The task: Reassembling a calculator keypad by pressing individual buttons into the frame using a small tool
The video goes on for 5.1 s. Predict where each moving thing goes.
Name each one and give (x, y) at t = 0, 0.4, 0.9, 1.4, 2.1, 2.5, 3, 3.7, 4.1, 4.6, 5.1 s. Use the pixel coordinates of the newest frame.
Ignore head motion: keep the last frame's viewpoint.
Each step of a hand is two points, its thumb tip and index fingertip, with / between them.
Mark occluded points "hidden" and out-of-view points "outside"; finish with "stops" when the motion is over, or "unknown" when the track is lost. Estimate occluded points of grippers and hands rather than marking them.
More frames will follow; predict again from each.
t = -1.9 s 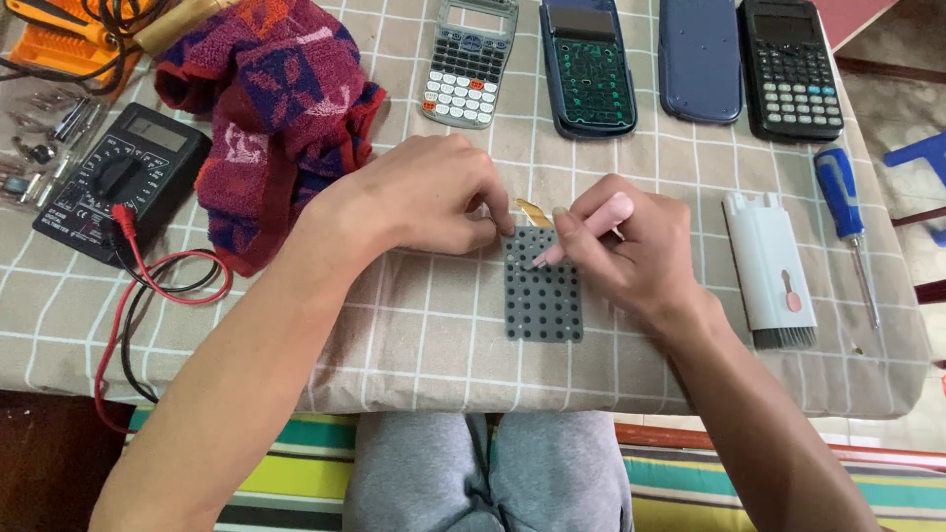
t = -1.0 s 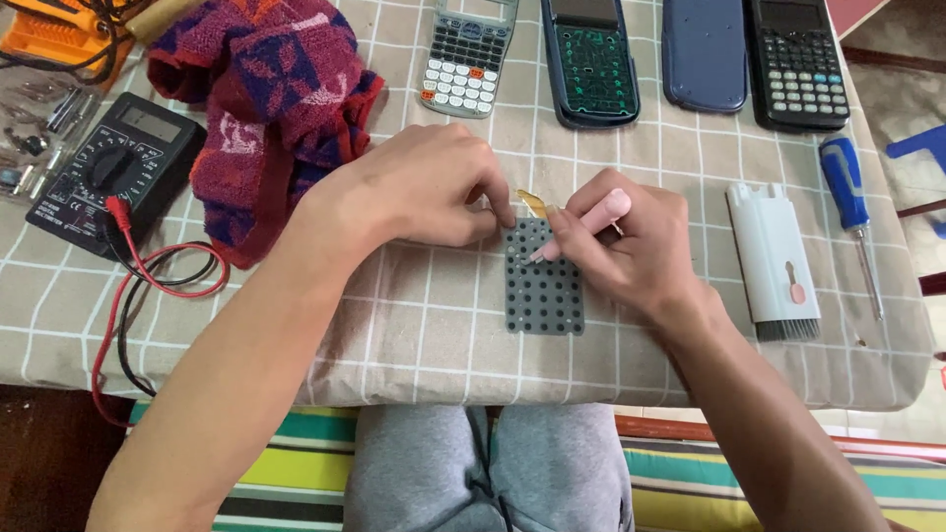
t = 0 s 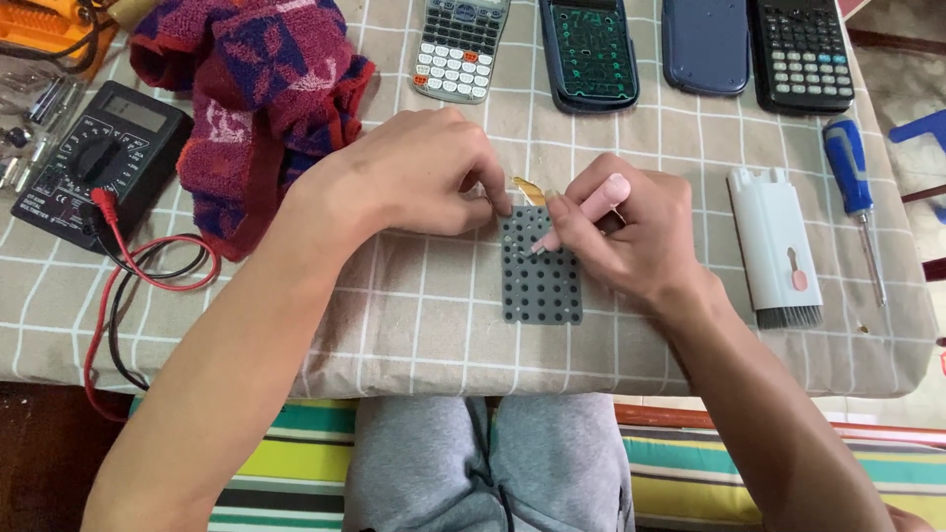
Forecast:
pink pen-shaped tool: (584, 214) (585, 215) (583, 218) (583, 217) (584, 215) (583, 216) (586, 217) (588, 215) (608, 206) (597, 211) (593, 214)
right hand: (556, 187)/(565, 217) (553, 190)/(565, 215) (552, 192)/(564, 218) (553, 190)/(562, 218) (548, 192)/(559, 216) (545, 196)/(559, 218) (553, 191)/(566, 218) (553, 188)/(563, 212) (581, 173)/(588, 209) (562, 181)/(573, 213) (556, 191)/(574, 216)

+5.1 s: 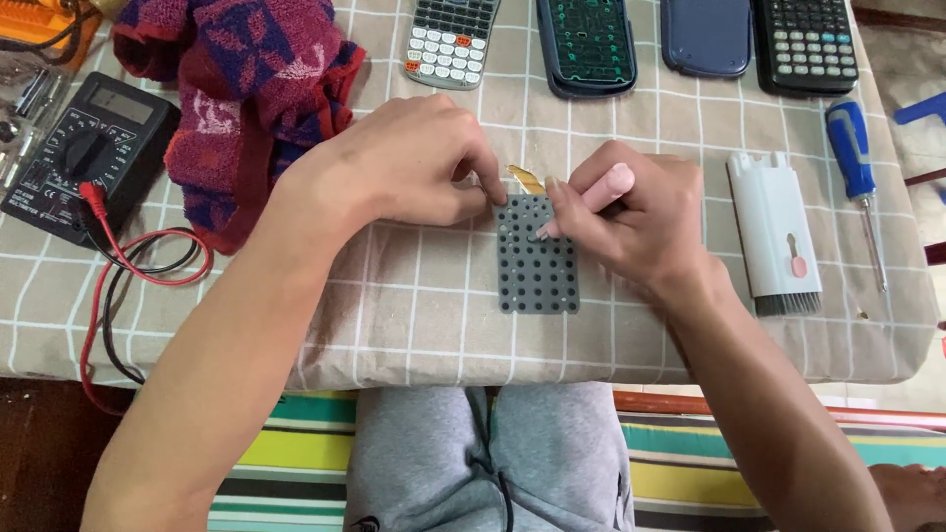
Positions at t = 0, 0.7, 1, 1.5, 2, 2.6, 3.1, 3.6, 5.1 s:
pink pen-shaped tool: (588, 202) (587, 206) (588, 205) (624, 186) (603, 198) stops
right hand: (550, 179)/(569, 205) (552, 184)/(571, 213) (551, 187)/(571, 213) (594, 153)/(599, 201) (562, 174)/(574, 208) (556, 175)/(572, 212) (564, 172)/(572, 208) stops

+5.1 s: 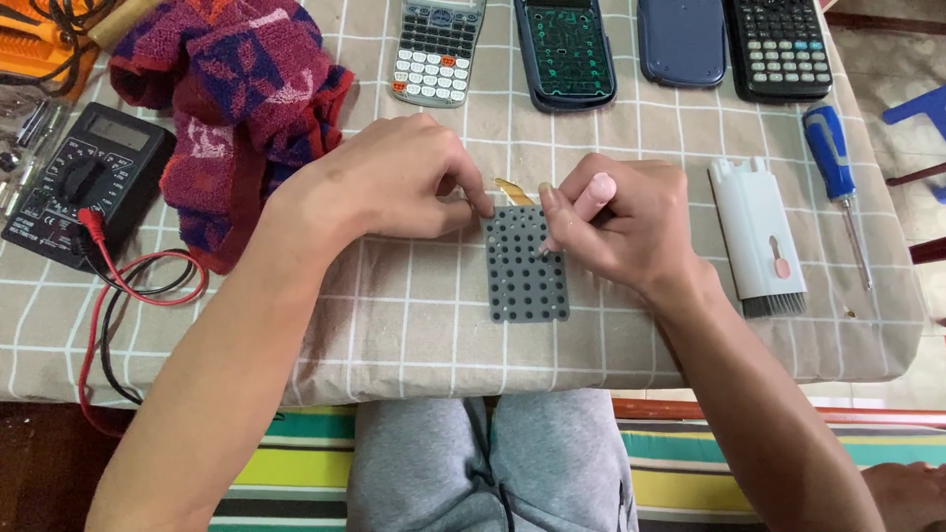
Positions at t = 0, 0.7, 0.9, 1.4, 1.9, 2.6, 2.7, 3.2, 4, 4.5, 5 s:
pink pen-shaped tool: (581, 213) (605, 200) (601, 200) (596, 198) (597, 200) (592, 200) (595, 201) (616, 191) (603, 192) (599, 198) (608, 195)
right hand: (545, 182)/(557, 222) (572, 166)/(584, 211) (566, 168)/(579, 212) (562, 167)/(576, 206) (562, 166)/(576, 213) (555, 172)/(572, 211) (557, 172)/(576, 213) (582, 153)/(600, 203) (567, 160)/(587, 203) (564, 165)/(583, 206) (582, 156)/(593, 208)

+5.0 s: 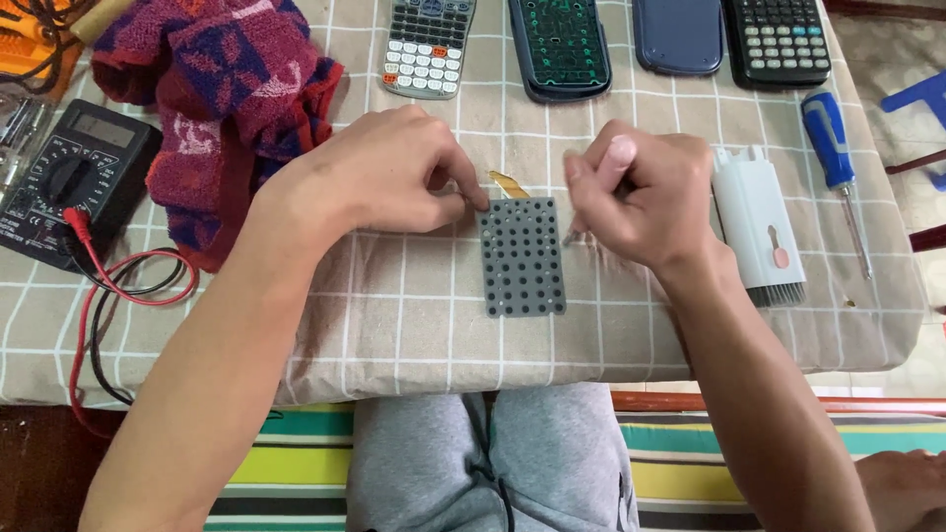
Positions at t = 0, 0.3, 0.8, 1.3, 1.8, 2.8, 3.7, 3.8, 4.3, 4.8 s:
pink pen-shaped tool: (603, 186) (598, 190) (594, 191) (591, 191) (595, 189) (587, 191) stops
right hand: (576, 146)/(588, 200) (561, 153)/(575, 205) (565, 150)/(573, 206) (554, 161)/(571, 206) (565, 153)/(582, 203) (549, 161)/(570, 206) (539, 168)/(558, 205) (541, 168)/(559, 206) (540, 168)/(557, 206) (543, 160)/(561, 207)

